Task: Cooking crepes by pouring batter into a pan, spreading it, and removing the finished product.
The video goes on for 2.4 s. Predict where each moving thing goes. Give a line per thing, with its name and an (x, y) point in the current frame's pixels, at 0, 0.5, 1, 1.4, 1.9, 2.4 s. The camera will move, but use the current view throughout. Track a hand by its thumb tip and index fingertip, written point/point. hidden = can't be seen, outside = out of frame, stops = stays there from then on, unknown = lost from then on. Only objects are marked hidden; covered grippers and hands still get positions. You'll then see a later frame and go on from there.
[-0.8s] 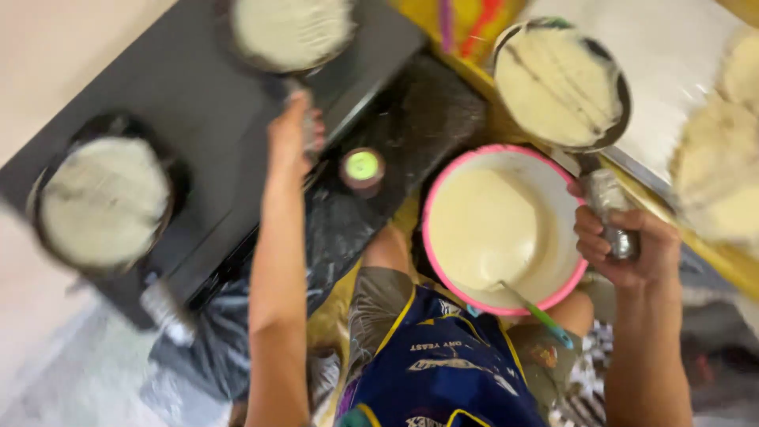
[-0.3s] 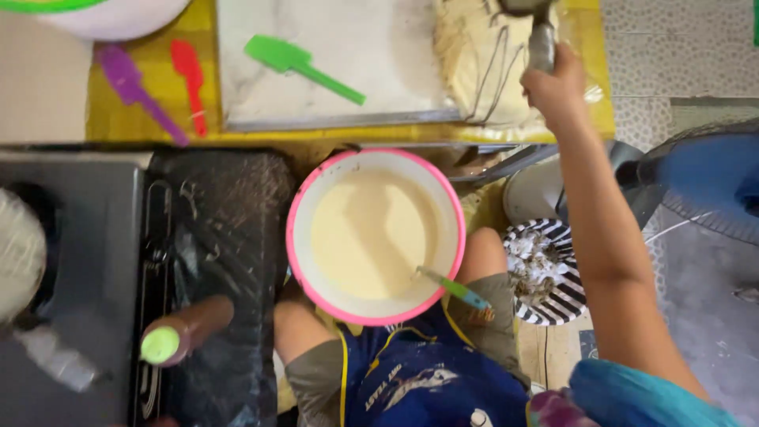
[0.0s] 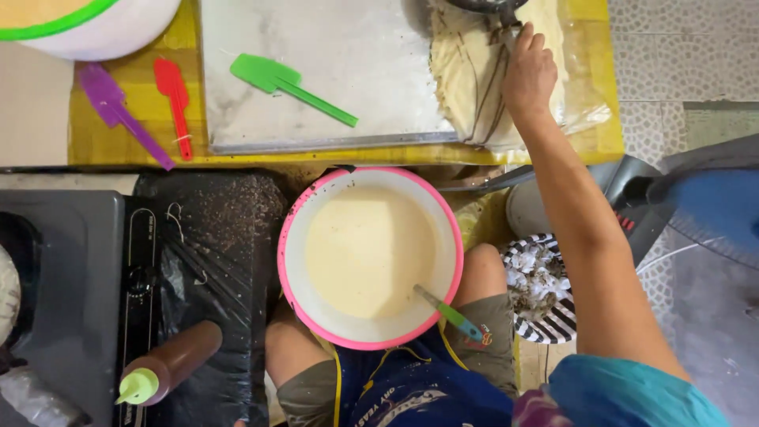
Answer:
black crepe pan with foil-wrapped handle: (489, 5) (421, 35) outside outside (364, 334) (354, 335)
chocolate squeeze bottle with green cap: (173, 362) (173, 362) (192, 324) (207, 294) (418, 338) (466, 404)
right hand: (521, 68)/(532, 22) (435, 106)/(440, 85) (235, 383)/(246, 386) (202, 311)/(211, 281) (388, 363)/(397, 313) outside/(437, 368)

